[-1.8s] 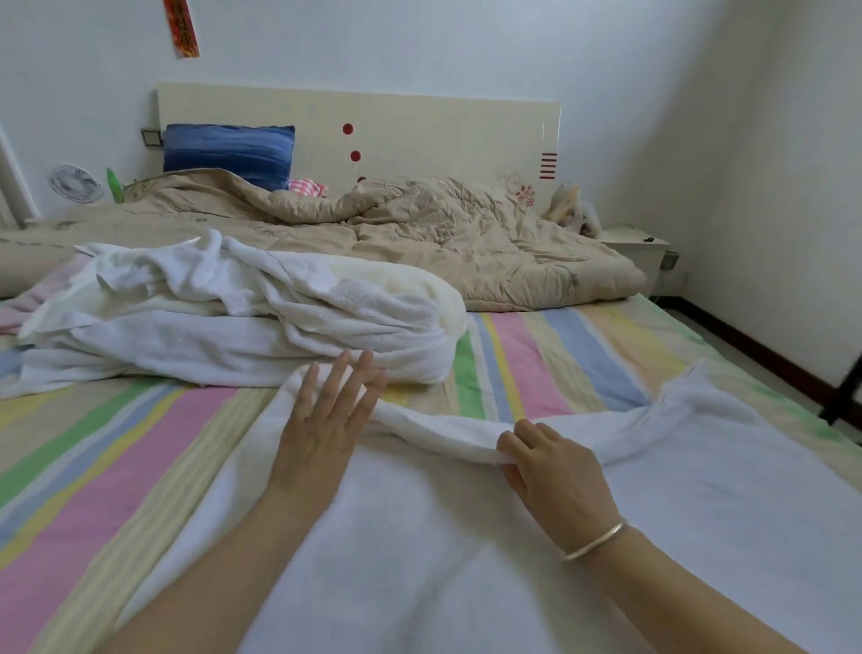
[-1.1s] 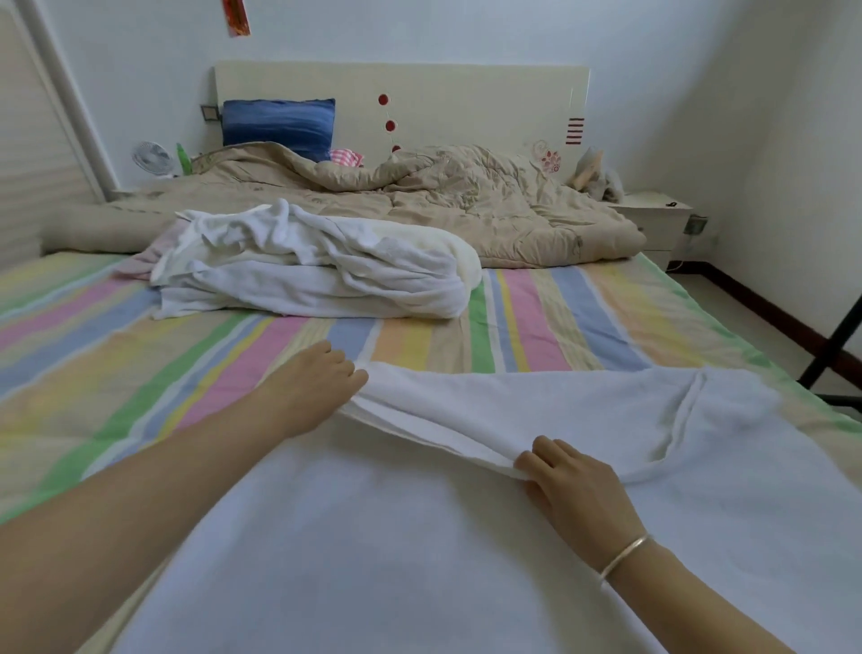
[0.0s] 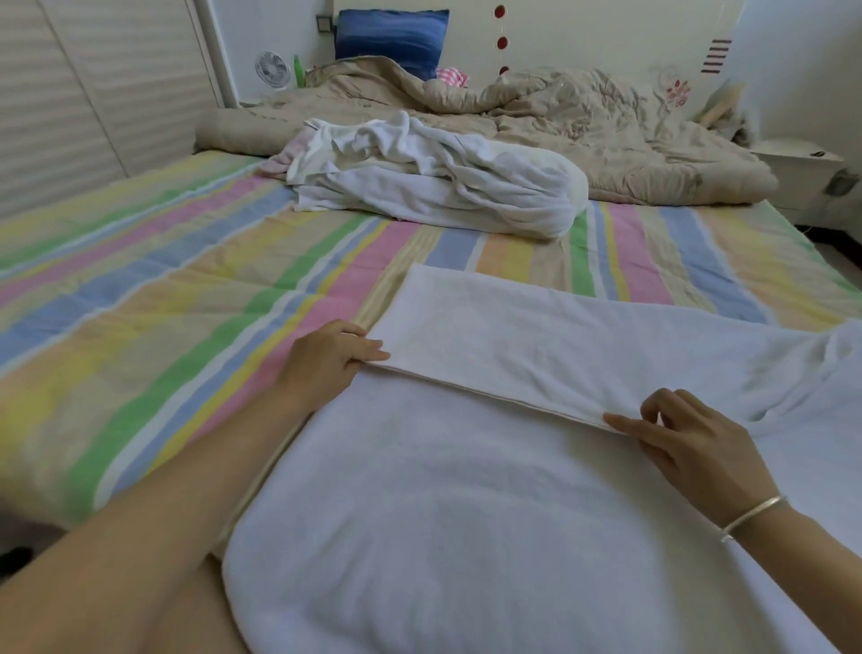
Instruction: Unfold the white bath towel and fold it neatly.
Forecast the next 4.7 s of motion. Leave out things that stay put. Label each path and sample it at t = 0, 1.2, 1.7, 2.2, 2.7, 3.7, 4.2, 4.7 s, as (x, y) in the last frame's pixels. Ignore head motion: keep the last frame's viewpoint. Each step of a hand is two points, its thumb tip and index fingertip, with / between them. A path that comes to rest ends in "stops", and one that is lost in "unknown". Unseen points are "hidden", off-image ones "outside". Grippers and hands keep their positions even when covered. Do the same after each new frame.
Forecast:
white bath towel: (539, 465) (586, 470) (645, 447) (673, 460) (665, 475) (668, 487) (647, 459) (672, 489)
left hand: (358, 358)/(385, 349) (639, 383)/(665, 378) (859, 428)/(834, 431) (856, 454)/outside (763, 461)/(795, 440) outside (794, 383)/(762, 343) outside/(786, 406)
right hand: (647, 422)/(613, 416) (790, 422)/(773, 410) outside outside outside outside outside (849, 429)/(831, 387)

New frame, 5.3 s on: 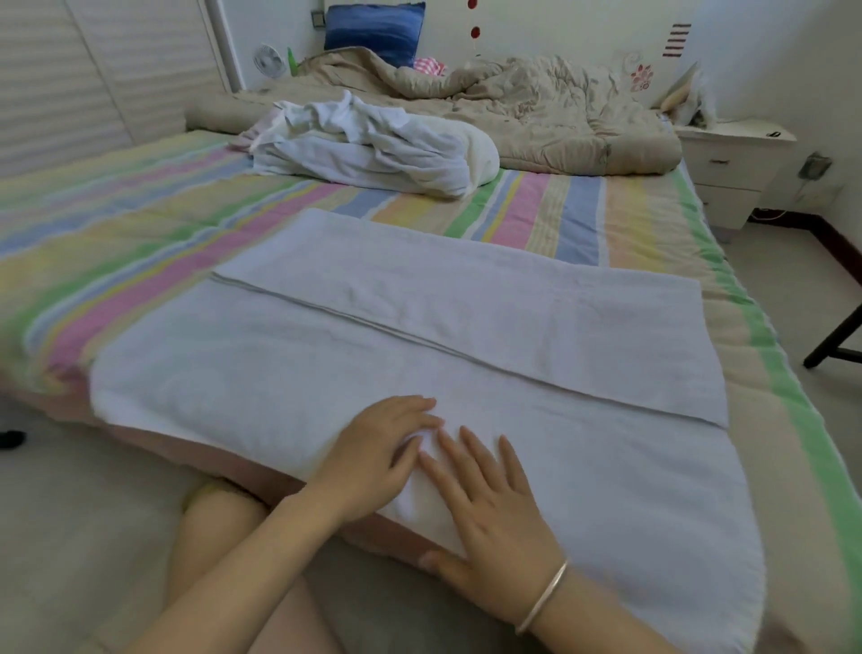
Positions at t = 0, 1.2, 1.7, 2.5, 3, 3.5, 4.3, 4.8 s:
white bath towel: (451, 371) (422, 354) (452, 293) (445, 300) (403, 287) (406, 289) (438, 307) (466, 316)
left hand: (422, 436)/(444, 416) (257, 347)/(279, 326) (333, 199)/(349, 191) (289, 238)/(316, 234) (253, 245)/(261, 258) (260, 254)/(241, 255) (572, 307)/(583, 281) (583, 282)/(580, 282)
right hand: (424, 570)/(424, 461) (562, 368)/(553, 364) (611, 247)/(612, 251) (369, 285)/(363, 282) (323, 240)/(328, 221) (322, 263)/(324, 246) (615, 311)/(625, 291) (671, 300)/(678, 304)

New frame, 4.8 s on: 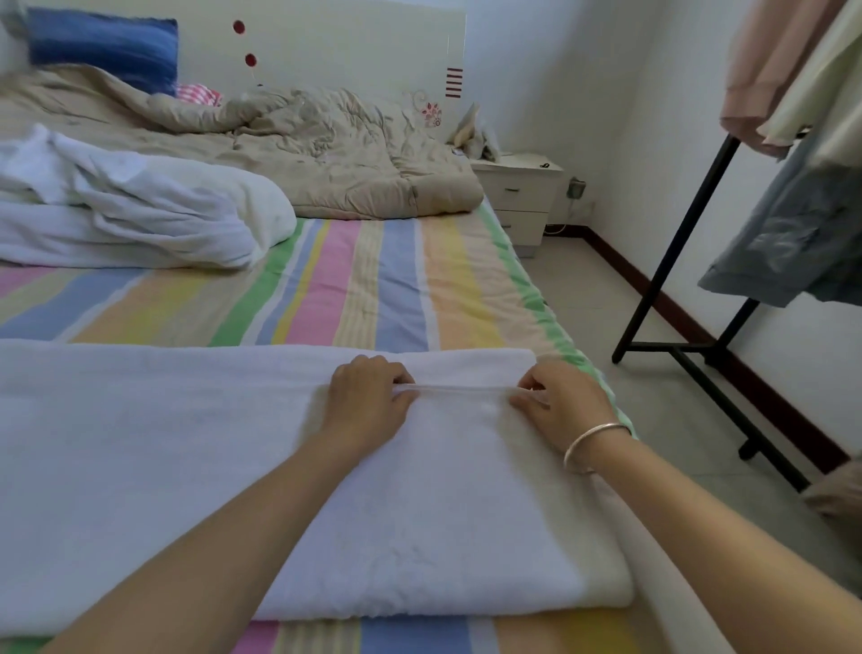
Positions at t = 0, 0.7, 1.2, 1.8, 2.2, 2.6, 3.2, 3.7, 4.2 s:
white bath towel: (256, 479) (243, 484) (84, 486) (92, 476) (101, 469) (94, 478) (105, 470) (202, 461) (205, 466)
left hand: (412, 383)/(409, 380) (425, 479)/(398, 416) (83, 424)/(153, 416) (189, 414)/(164, 397) (182, 426)/(158, 404) outside outside (284, 555)/(303, 463) (87, 578)/outside
right hand: (514, 388)/(522, 388) (527, 434)/(521, 439) (237, 371)/(265, 360) (297, 384)/(330, 346) (280, 415)/(313, 375) (131, 462)/(194, 406) (80, 481)/(151, 419) (325, 356)/(294, 403) (280, 378)/(286, 360)

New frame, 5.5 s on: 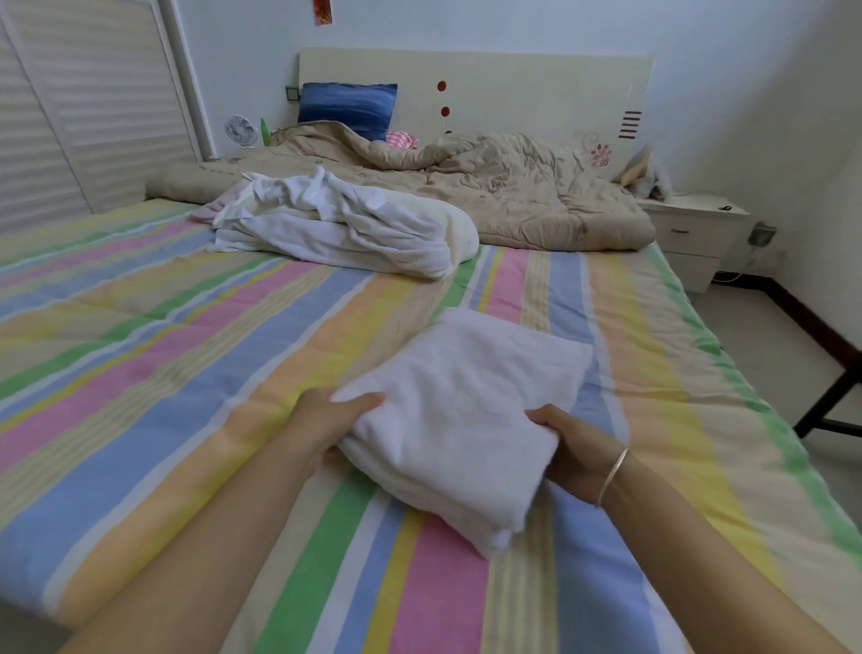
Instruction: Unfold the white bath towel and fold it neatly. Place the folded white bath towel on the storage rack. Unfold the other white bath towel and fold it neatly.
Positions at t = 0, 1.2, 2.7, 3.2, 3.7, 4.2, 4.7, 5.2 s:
white bath towel: (465, 411) (466, 448) outside outside outside outside outside hidden
left hand: (388, 393)/(363, 401) (365, 411)/(329, 411) outside outside outside outside outside (240, 324)/(261, 313)
right hand: (520, 414)/(507, 414) (530, 416)/(576, 429) outside outside outside outside (69, 310)/(106, 279) (302, 342)/(319, 313)

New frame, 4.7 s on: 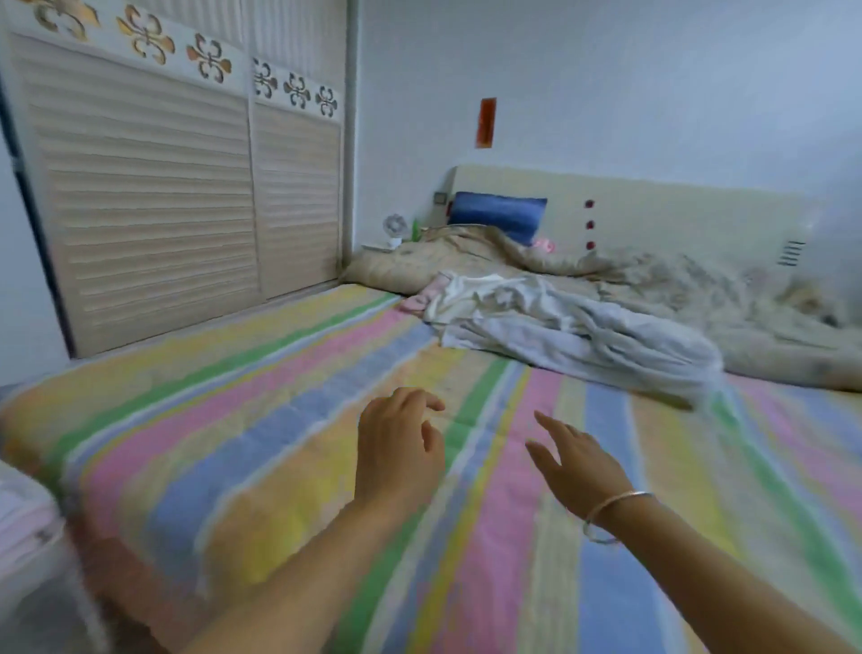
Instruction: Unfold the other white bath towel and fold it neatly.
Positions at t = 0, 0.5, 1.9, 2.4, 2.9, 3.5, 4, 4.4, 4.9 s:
white bath towel: (572, 337) (572, 337) (643, 405) (702, 527) (637, 519) outside (809, 538) (810, 526) (693, 518)
left hand: (422, 426)/(440, 409) (590, 451)/(602, 440) unknown
right hand: (527, 438)/(535, 404) (657, 481)/(660, 448) (713, 458)/(703, 465) (801, 625)/outside (652, 594)/(661, 586) outside outside outside (677, 512)/(667, 513)

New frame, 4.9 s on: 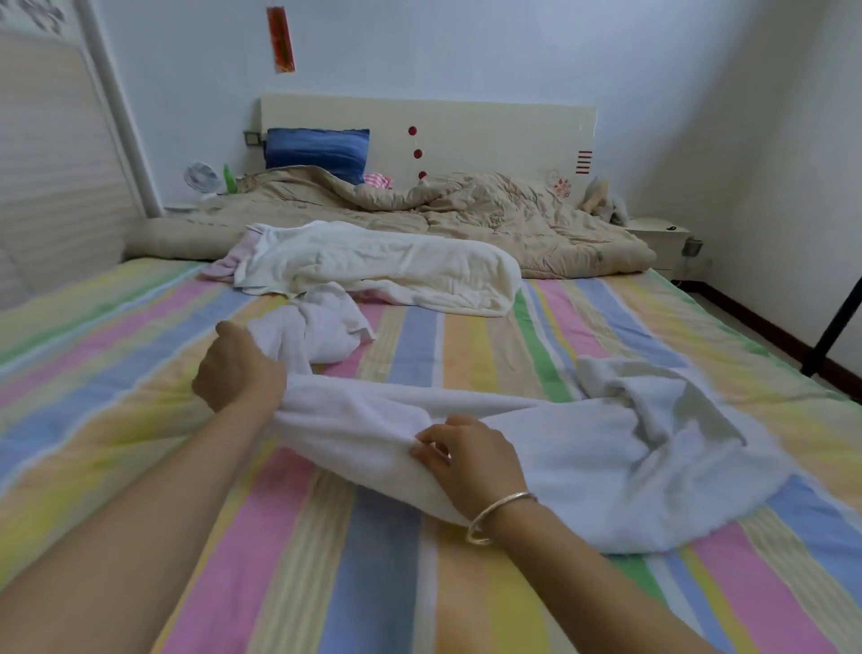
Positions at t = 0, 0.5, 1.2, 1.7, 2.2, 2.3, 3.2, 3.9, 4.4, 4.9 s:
white bath towel: (444, 432) (454, 489) (553, 487) (631, 418) (547, 443) (545, 448) (561, 444) (648, 503) (572, 497) (531, 424)
left hand: (266, 362)/(236, 343) (451, 424)/(468, 421) (601, 399)/(590, 409) (591, 243)/(579, 247) (668, 394)/(666, 380) (708, 417)/(711, 410) (625, 546)/(626, 524) (680, 606)/(670, 608) (621, 442)/(619, 436) (524, 357)/(504, 339)
right hand: (415, 435)/(418, 436) (587, 476)/(574, 464) (706, 471)/(688, 430) (819, 432)/(809, 446) (841, 505)/outside (841, 504)/outside (788, 582)/(777, 559) outside (831, 468)/(826, 454) (631, 348)/(638, 361)

